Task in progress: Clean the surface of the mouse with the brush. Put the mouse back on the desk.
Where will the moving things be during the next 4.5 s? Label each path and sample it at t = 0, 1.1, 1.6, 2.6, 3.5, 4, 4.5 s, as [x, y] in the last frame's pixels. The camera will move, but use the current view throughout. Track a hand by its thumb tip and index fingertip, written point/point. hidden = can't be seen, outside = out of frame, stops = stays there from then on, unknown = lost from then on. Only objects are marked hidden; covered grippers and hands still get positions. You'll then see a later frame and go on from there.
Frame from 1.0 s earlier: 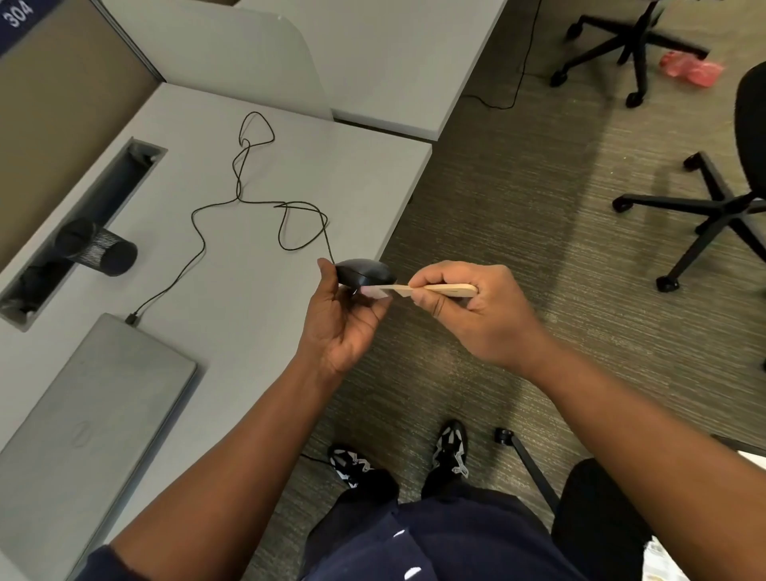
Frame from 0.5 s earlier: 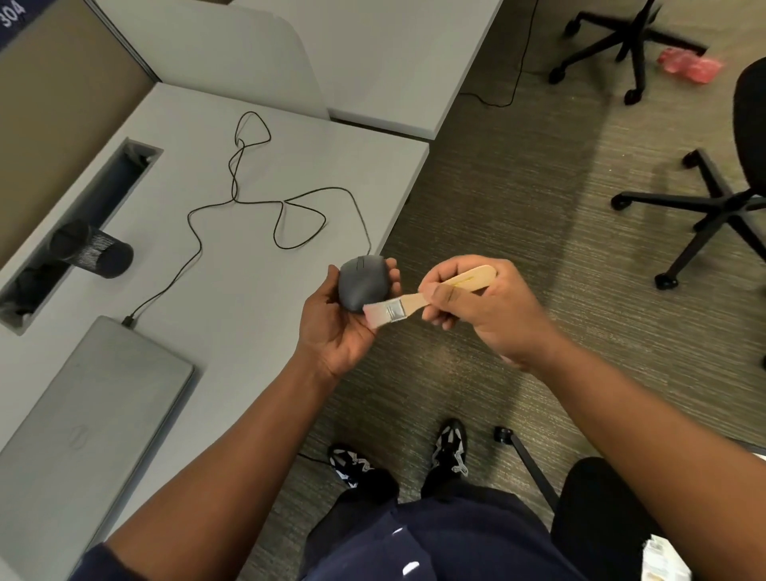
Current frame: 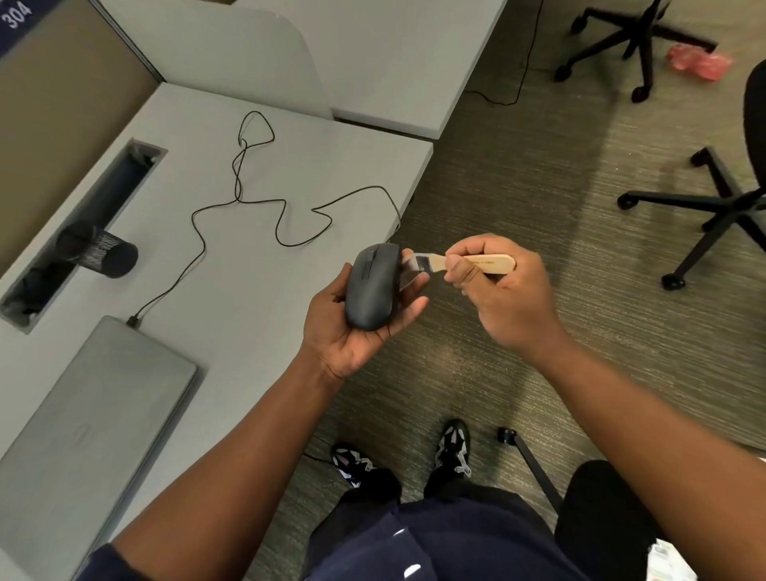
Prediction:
black wired mouse: [372, 286] [365, 296] [366, 300] [380, 302] [331, 281] [313, 273] [310, 266]
small wooden-handled brush: [458, 264] [438, 257] [436, 287] [429, 260] [386, 256] [328, 252] [328, 240]
left hand: [359, 267]/[404, 266] [355, 273]/[395, 269] [350, 276]/[393, 275] [362, 271]/[401, 273] [304, 257]/[336, 257] [295, 262]/[320, 258] [275, 269]/[274, 260]
right hand: [451, 258]/[447, 260] [429, 265]/[421, 267] [429, 284]/[425, 296] [425, 265]/[415, 263] [382, 255]/[370, 253] [303, 301]/[315, 259] [316, 287]/[314, 249]

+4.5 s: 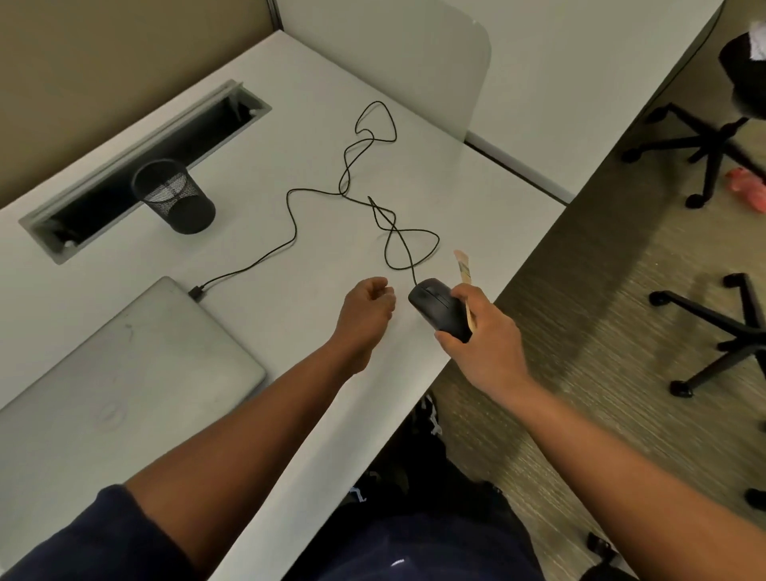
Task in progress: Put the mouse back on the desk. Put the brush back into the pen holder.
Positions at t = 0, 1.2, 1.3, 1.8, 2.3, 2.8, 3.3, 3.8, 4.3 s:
black wired mouse: [440, 310] [393, 242] [391, 242] stops
small wooden-handled brush: [467, 289] [410, 225] [408, 225] [404, 226] [407, 213] [292, 181] [177, 152] [166, 182] hidden
left hand: [387, 295]/[381, 279] [361, 239]/[367, 229] [359, 238]/[365, 228] [355, 239]/[360, 230] [353, 245]/[351, 229] [252, 280]/[224, 257] [214, 345]/[161, 302] [188, 365]/[163, 302] [189, 362]/[163, 299]
right hand: [435, 332]/[449, 293] [392, 272]/[402, 232] [390, 272]/[400, 232] [387, 272]/[397, 231] [404, 227]/[398, 210] [295, 190]/[294, 184] [169, 155]/[166, 153] [161, 186]/[164, 189] [163, 203]/[169, 194]

